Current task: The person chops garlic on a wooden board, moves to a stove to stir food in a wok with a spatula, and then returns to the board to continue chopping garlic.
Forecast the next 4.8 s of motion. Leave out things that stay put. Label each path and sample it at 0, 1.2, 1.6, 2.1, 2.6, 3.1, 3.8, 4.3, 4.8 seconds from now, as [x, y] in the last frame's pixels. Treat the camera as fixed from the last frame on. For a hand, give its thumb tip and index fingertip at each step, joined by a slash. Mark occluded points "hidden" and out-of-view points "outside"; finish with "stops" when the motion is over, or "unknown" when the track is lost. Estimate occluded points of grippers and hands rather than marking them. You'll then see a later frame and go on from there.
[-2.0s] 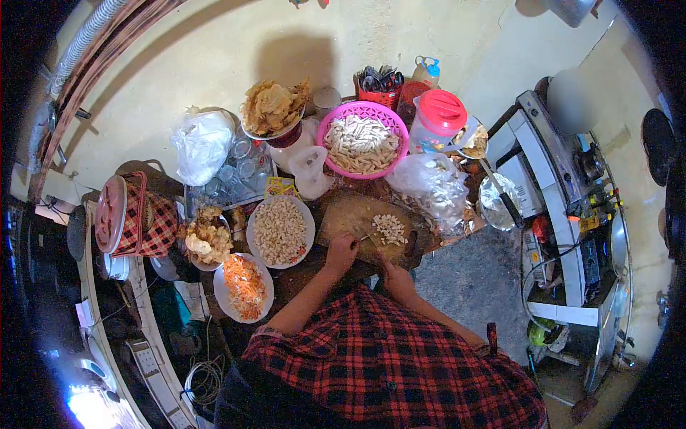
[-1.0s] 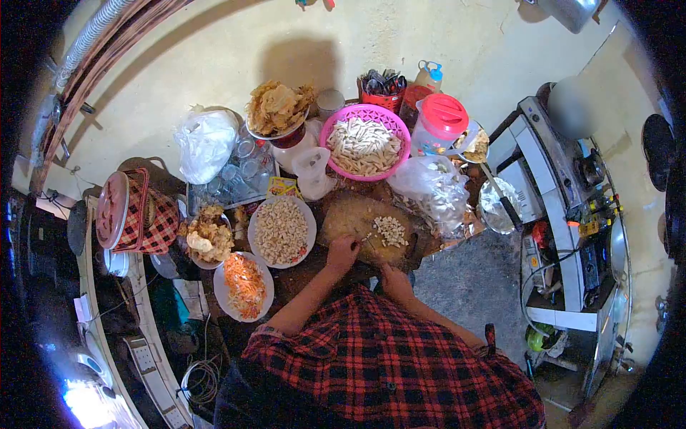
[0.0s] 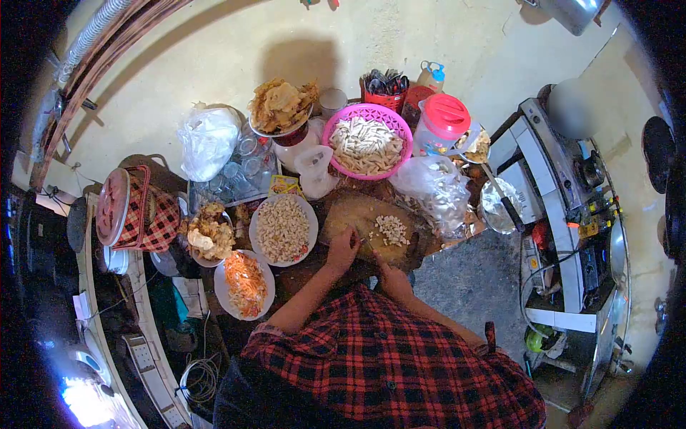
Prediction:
kitchen knife: [373, 252] [371, 253] [370, 252] [370, 253] [414, 251] [423, 219] hidden hidden hidden
left hand: [359, 241]/[354, 236] [359, 241]/[354, 232] [357, 240]/[352, 231] [358, 240]/[353, 236] [358, 244]/[358, 227] [401, 248]/[394, 222] [539, 289]/[547, 283] [517, 278]/[520, 273] [548, 260]/[545, 257]
right hand: [382, 274]/[378, 252] [383, 274]/[377, 253] [381, 274]/[377, 253] [383, 276]/[378, 254] [420, 271]/[431, 245] [440, 242]/[445, 221] [464, 375]/[463, 376] [470, 359]/[471, 358] [536, 347]/[538, 346]

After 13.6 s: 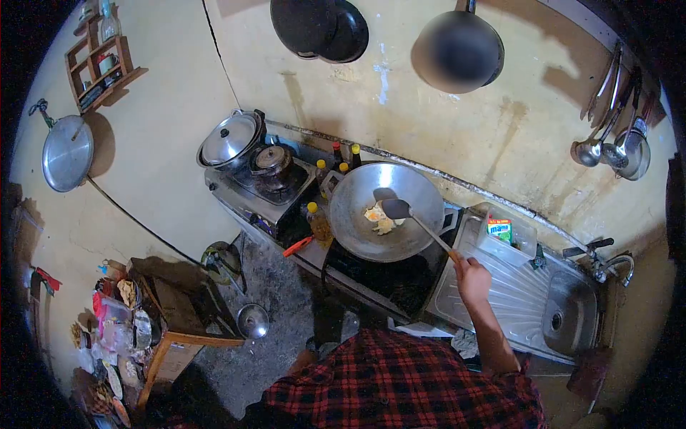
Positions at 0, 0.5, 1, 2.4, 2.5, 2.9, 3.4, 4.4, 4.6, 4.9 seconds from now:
metal spatula with wooden handle: [427, 228] [453, 272] [444, 250] [452, 271] [453, 273] [447, 271] [445, 271] [451, 282] stops
right hand: [460, 266]/[458, 251] [482, 310]/[486, 296] [478, 292]/[481, 280] [482, 311]/[487, 299] [481, 315]/[487, 302] [475, 315]/[479, 305] [457, 313]/[477, 303] [329, 391]/[340, 385] [315, 418]/[324, 414] outside

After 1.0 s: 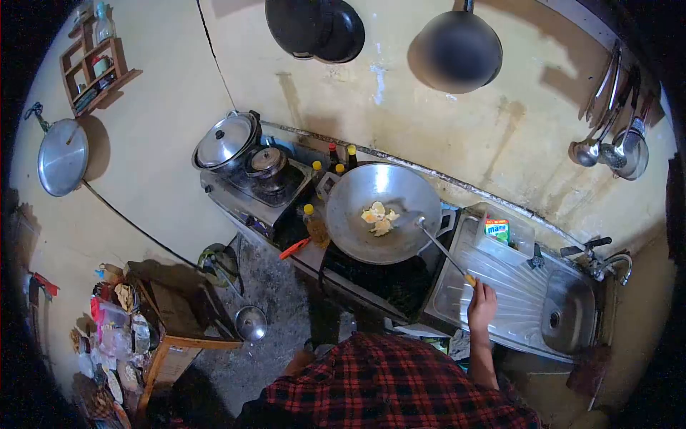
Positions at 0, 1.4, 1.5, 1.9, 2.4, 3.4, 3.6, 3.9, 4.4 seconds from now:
metal spatula with wooden handle: [442, 248] [450, 268] [451, 270] [445, 269] [443, 269] [449, 280] stops
right hand: [477, 290]/[479, 278] [480, 309]/[486, 297] [480, 312]/[485, 300] [474, 313]/[478, 303] [455, 311]/[476, 300] [328, 390]/[339, 384] [315, 417]/[324, 413] outside [258, 428]/[264, 425]

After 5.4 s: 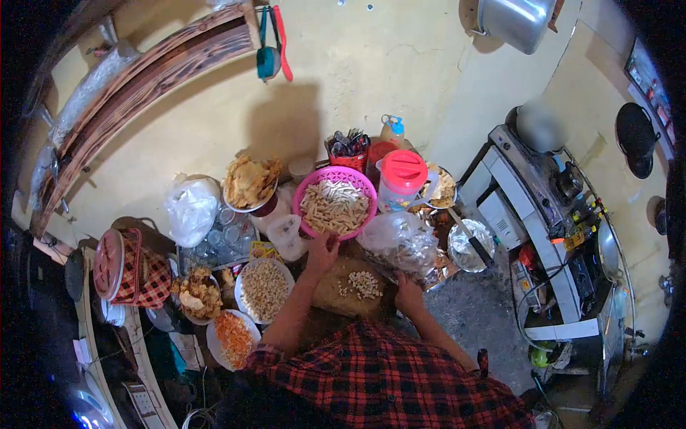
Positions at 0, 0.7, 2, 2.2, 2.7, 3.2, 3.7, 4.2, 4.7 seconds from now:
kitchen knife: [386, 273] [395, 280] [350, 305] [347, 306] [347, 309] stops
left hand: [337, 243]/[335, 236] [338, 215]/[335, 211] [331, 304]/[331, 299] stops
right hand: [401, 290]/[399, 275] [401, 294]/[405, 283] [359, 322]/[367, 320] [358, 324]/[366, 323] [355, 327]/[364, 328] [355, 326]/[362, 326] stops

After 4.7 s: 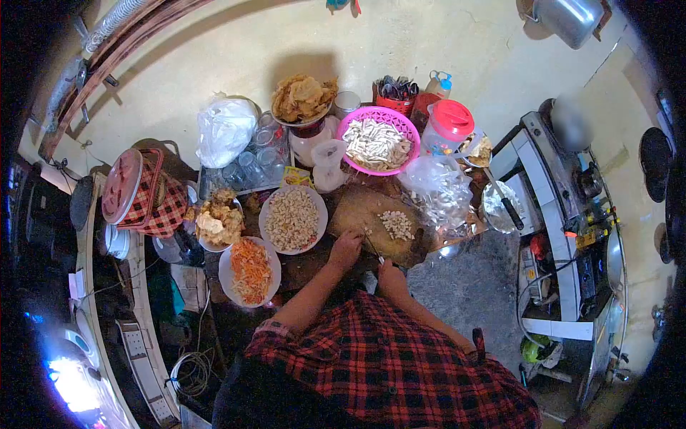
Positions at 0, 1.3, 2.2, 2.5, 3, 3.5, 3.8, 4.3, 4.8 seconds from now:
kitchen knife: [373, 248] [368, 247] [364, 248] [365, 245] [409, 233] [437, 231] [406, 232] [389, 237] [382, 245]
pale food strip: hidden hidden hidden hidden hidden hidden [383, 157] [368, 227] [370, 233]
left hand: [360, 244]/[362, 238] [358, 240]/[355, 237] [357, 242]/[355, 239] [357, 240]/[354, 239] [389, 206]/[386, 198] [382, 158]/[383, 153] [386, 160]/[384, 156] [363, 230]/[361, 227] [366, 240]/[365, 236]
right hand: [379, 266]/[387, 268] [373, 264]/[382, 262] [372, 263]/[379, 261] [373, 261]/[381, 258] [416, 253]/[418, 256] [442, 248]/[443, 248] [418, 247]/[421, 248] [396, 255]/[401, 256] [389, 263]/[395, 262]

